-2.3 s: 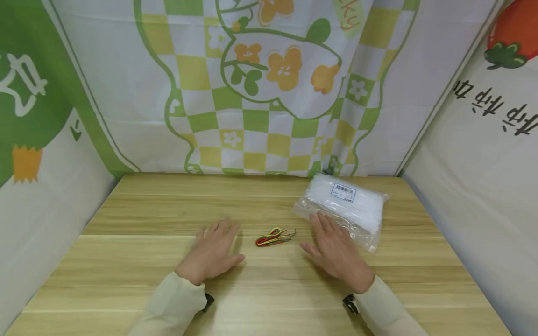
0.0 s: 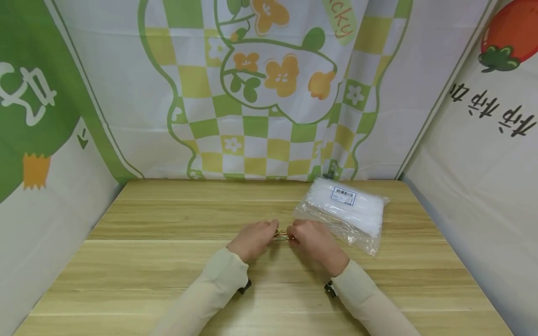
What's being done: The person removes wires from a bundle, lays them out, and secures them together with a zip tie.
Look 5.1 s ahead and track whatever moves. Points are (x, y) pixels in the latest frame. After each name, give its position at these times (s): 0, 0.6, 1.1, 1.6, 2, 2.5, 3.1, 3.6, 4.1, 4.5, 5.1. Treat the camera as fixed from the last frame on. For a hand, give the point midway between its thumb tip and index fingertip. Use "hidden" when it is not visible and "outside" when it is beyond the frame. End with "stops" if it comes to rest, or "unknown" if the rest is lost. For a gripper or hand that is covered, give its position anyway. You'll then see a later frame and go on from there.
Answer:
bundle of multicolored wires: (279, 235) (279, 241) (278, 243) (275, 243) (275, 243) (273, 243) (263, 241) (264, 241) (260, 240) (250, 237) (243, 238)
left hand: (265, 235) (268, 240) (264, 245) (262, 243) (265, 244) (262, 244) (255, 243) (255, 243) (251, 244) (244, 242) (235, 242)
right hand: (285, 237) (281, 240) (279, 241) (279, 242) (274, 241) (276, 243) (279, 241) (274, 244) (283, 239) (300, 234) (317, 233)

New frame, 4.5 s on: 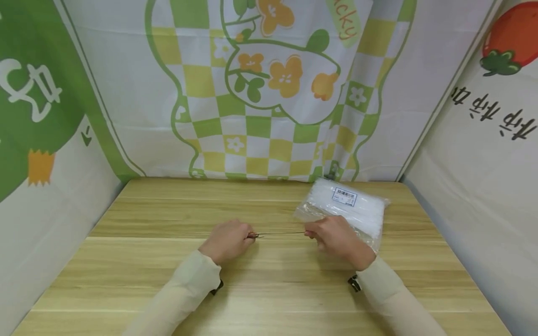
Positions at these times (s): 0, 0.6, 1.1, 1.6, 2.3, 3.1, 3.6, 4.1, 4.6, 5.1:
bundle of multicolored wires: (252, 236) (245, 237) (236, 239) (207, 240) (227, 235) (238, 230) (224, 242) (216, 245) (211, 238) (206, 235)
dark brown wire: (273, 233) (274, 234) (276, 235) (316, 225) (280, 265) (291, 239) (287, 240) (282, 244) (279, 240) (276, 237)
left hand: (246, 241) (237, 241) (228, 242) (203, 243) (228, 238) (236, 237) (223, 244) (215, 247) (211, 239) (210, 238)
right hand: (302, 233) (319, 233) (325, 233) (344, 235) (325, 252) (336, 246) (338, 242) (336, 244) (333, 245) (331, 244)

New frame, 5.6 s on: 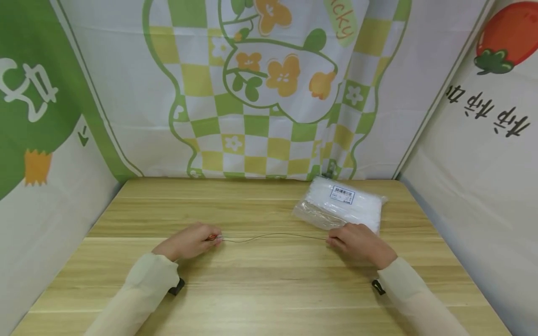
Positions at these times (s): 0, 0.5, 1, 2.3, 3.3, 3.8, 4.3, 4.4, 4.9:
bundle of multicolored wires: (212, 238) (208, 235) (206, 239) (240, 238) (268, 246) (272, 245) (269, 242) (266, 241) (260, 237)
left hand: (211, 242) (209, 240) (206, 243) (235, 241) (259, 244) (263, 246) (260, 246) (259, 246) (254, 243)
right hand: (323, 242) (324, 243) (326, 243) (305, 243) (278, 248) (279, 246) (281, 241) (285, 239) (298, 234)

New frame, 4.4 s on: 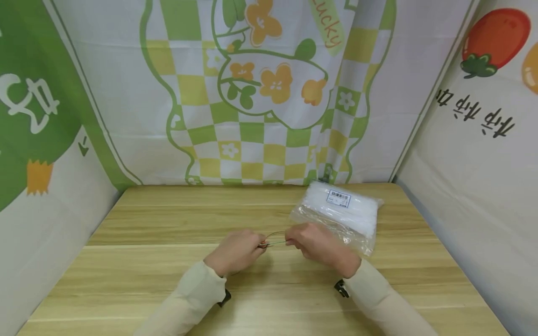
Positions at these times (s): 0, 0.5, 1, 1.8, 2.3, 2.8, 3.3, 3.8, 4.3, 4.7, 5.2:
bundle of multicolored wires: (262, 245) (257, 240) (242, 244) (232, 246) (229, 247) (234, 250) (231, 254) (233, 254) (210, 247) (217, 241) (243, 238)
green wire: (277, 244) (279, 238) (278, 236) (282, 241) (284, 242) (284, 243) (284, 242) (286, 242) (315, 221) (314, 221) (288, 246)
left hand: (256, 249) (251, 247) (234, 247) (230, 253) (234, 252) (230, 250) (225, 254) (227, 254) (210, 248) (217, 249) (251, 239)
right hand: (281, 242) (293, 237) (311, 234) (327, 237) (326, 241) (326, 241) (329, 238) (335, 239) (350, 240) (339, 242) (320, 249)

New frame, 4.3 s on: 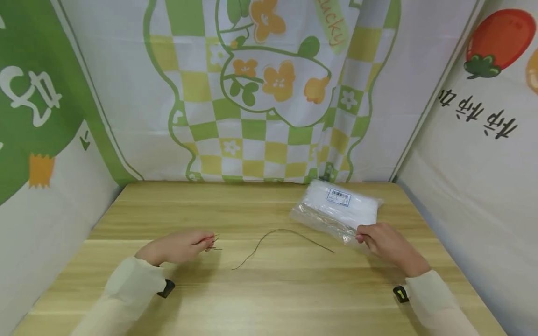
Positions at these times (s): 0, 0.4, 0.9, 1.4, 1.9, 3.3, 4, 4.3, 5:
bundle of multicolored wires: (210, 244) (217, 238) (243, 235) (256, 237) (229, 236) (209, 241) (216, 248) (211, 246) (229, 240)
green wire: (315, 219) (315, 220) (289, 244) (294, 244) (289, 238) (276, 240) (281, 236) stops
left hand: (210, 245) (217, 245) (252, 237) (256, 244) (228, 242) (207, 242) (215, 251) (211, 251) (223, 243)
right hand: (351, 239) (339, 241) (320, 247) (320, 243) (336, 237) (335, 242) (324, 242) (323, 244) (315, 243)

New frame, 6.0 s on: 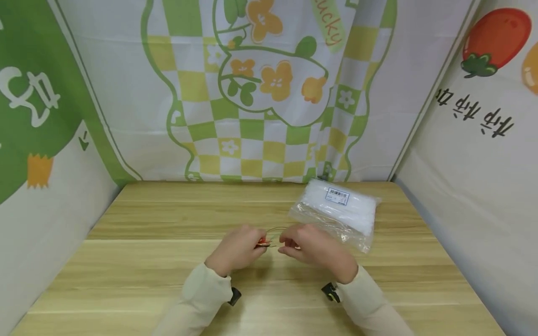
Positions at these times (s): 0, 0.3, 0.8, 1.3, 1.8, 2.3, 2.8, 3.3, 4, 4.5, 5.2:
bundle of multicolored wires: (263, 243) (264, 243) (264, 242) (258, 237) (251, 234) (246, 231) (219, 223) (234, 224) (254, 239) (258, 244) (243, 244)
orange-brown wire: hidden hidden hidden (275, 235) (275, 229) (285, 224) (305, 218) (279, 224) (288, 231) (289, 232) (285, 236)
left hand: (256, 247) (257, 247) (256, 246) (250, 242) (248, 241) (243, 237) (219, 227) (238, 229) (252, 242) (246, 241) (229, 238)
right hand: (273, 247) (269, 249) (263, 249) (282, 237) (292, 228) (311, 220) (334, 216) (313, 224) (305, 225) (311, 225) (319, 230)

